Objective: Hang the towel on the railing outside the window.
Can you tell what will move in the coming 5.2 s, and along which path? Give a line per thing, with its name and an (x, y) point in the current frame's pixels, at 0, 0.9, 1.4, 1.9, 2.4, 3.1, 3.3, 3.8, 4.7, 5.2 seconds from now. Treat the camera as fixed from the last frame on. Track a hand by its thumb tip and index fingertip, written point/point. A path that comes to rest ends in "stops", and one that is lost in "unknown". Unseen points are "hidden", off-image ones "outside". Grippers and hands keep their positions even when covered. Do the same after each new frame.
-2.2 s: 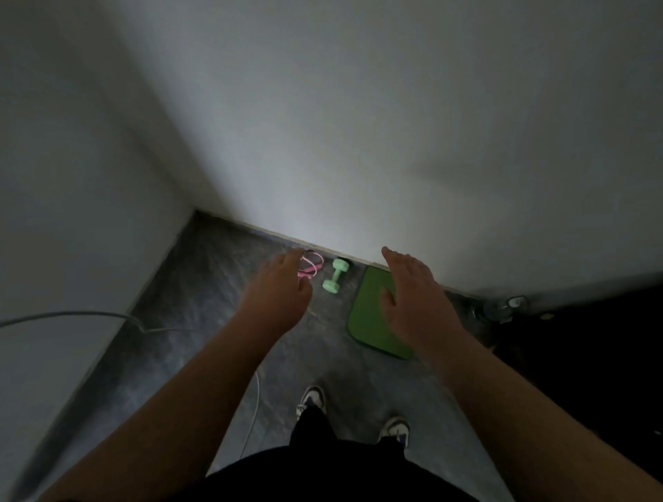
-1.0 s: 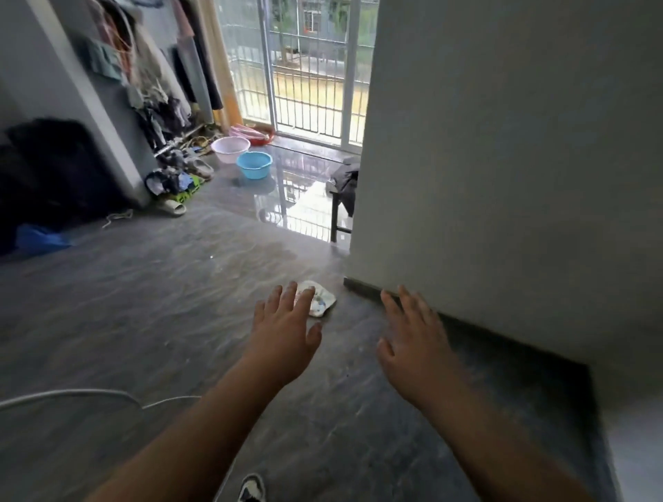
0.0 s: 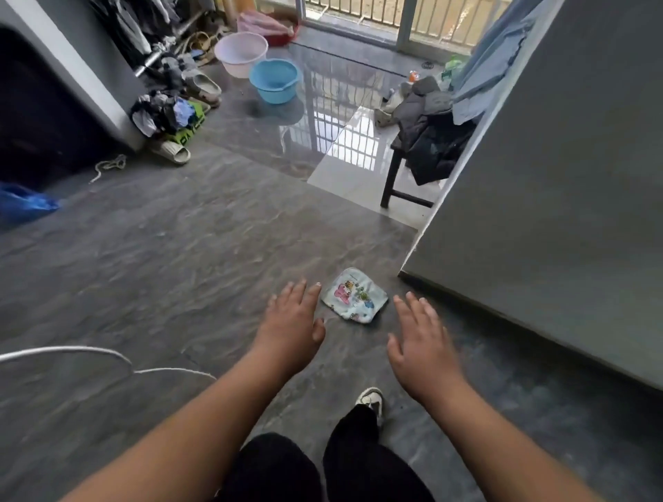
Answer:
light blue cartoon-print towel: (355, 296) (355, 295) (338, 288) (284, 190) (280, 52) outside outside outside outside outside
left hand: (321, 318)/(315, 281) (337, 310)/(346, 303) (326, 282)/(330, 276) (261, 180)/(270, 176) (254, 6)/(262, 8) outside outside outside outside outside
right hand: (391, 333)/(398, 294) (359, 322)/(353, 309) (350, 287)/(348, 285) (306, 193)/(293, 183) (295, 30)/(289, 10) outside outside outside outside outside

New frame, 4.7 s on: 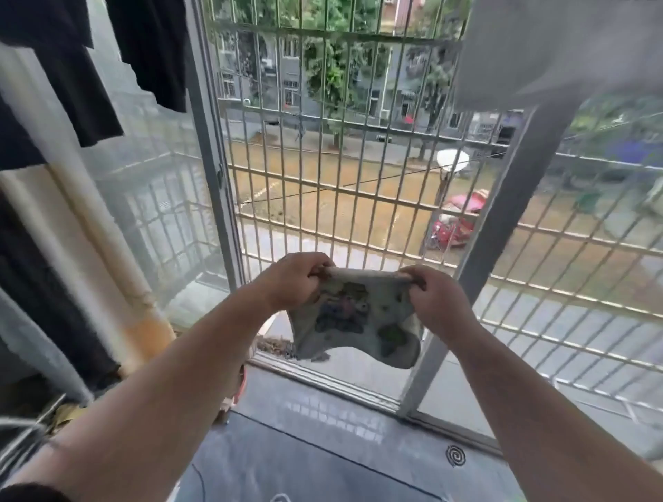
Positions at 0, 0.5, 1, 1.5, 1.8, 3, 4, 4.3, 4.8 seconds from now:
light blue cartoon-print towel: (357, 315) (346, 189) (369, 140) (372, 115) (374, 104) (380, 145) (376, 131) (374, 134) (372, 123)
left hand: (323, 282)/(335, 277) (310, 164)/(319, 161) (330, 114)/(335, 111) (344, 83)/(346, 81) (351, 81)/(353, 79) (361, 124)/(360, 118) (357, 117)/(360, 118) (356, 122)/(361, 122) (367, 120)/(373, 107)
right hand: (409, 288)/(393, 279) (394, 173)/(390, 179) (414, 125)/(408, 131) (417, 94)/(412, 102) (416, 90)/(412, 96) (408, 135)/(412, 137) (409, 130)/(403, 130) (404, 134)/(403, 134) (403, 129)/(409, 116)

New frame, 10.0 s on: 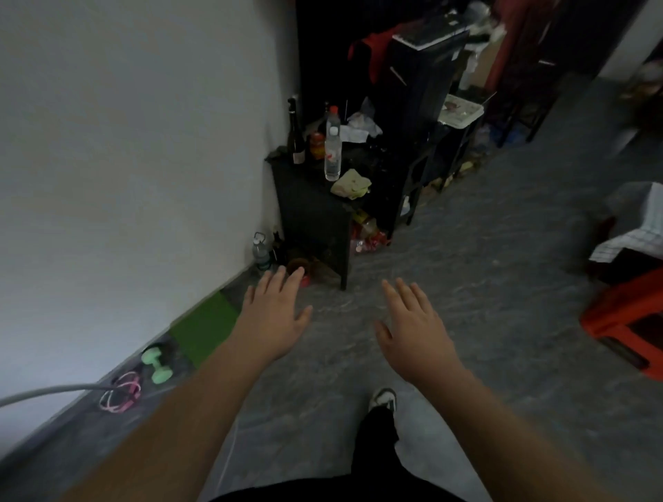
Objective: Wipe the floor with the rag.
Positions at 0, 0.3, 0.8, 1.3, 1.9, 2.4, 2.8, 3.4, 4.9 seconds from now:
yellow-green rag: (351, 185) (351, 185) (351, 185) (352, 181) (383, 175) (499, 333) outside outside hidden
left hand: (311, 302)/(299, 263) (334, 210)/(325, 185) (336, 177)/(334, 163) (335, 190)/(341, 182) (377, 172)/(385, 169) (484, 310)/(514, 314) outside unknown
right hand: (376, 316)/(389, 276) (380, 216)/(386, 189) (355, 178)/(360, 164) (347, 190)/(348, 184) (386, 181)/(389, 178) (487, 348)/(508, 339) outside unknown

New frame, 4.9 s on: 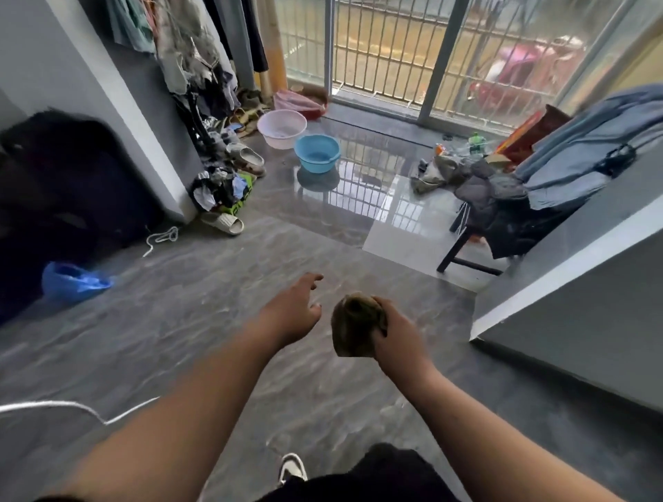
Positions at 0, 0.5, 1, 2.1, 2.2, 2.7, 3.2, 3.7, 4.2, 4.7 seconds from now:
yellow-green rag: (355, 325) (363, 257) (346, 276) (359, 291) (360, 292) (337, 284) (298, 276) (321, 274) (378, 289) (389, 296)
left hand: (319, 303)/(321, 274) (324, 244)/(326, 232) (315, 261)/(319, 252) (329, 286)/(332, 277) (328, 286)/(331, 278) (309, 285)/(312, 276) (284, 282)/(285, 273) (301, 280)/(302, 270) (350, 285)/(354, 277) (360, 281)/(365, 273)
right hand: (375, 329)/(364, 298) (372, 259)/(367, 244) (353, 276)/(351, 269) (350, 290)/(358, 281) (349, 292)/(358, 284) (325, 286)/(333, 277) (288, 282)/(288, 271) (312, 278)/(314, 268) (369, 289)/(376, 281) (378, 294)/(388, 286)

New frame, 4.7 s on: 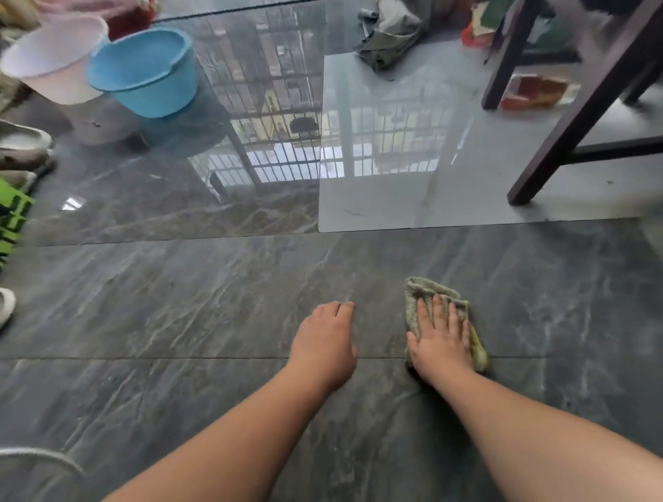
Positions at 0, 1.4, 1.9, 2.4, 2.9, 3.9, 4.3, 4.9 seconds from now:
yellow-green rag: (441, 323) (145, 331) (274, 267) (473, 269) (438, 275) (170, 329) (317, 319) (333, 362)
left hand: (348, 333)/(351, 299) (90, 334)/(99, 311) (216, 293)/(221, 267) (376, 271)/(383, 250) (322, 287)/(329, 266) (118, 361)/(118, 337) (255, 343)/(261, 314) (244, 361)/(255, 334)
right hand: (410, 329)/(425, 297) (110, 361)/(119, 331) (251, 273)/(256, 247) (449, 269)/(462, 244) (411, 274)/(428, 251) (156, 365)/(153, 341) (297, 346)/(300, 313) (305, 379)/(321, 343)

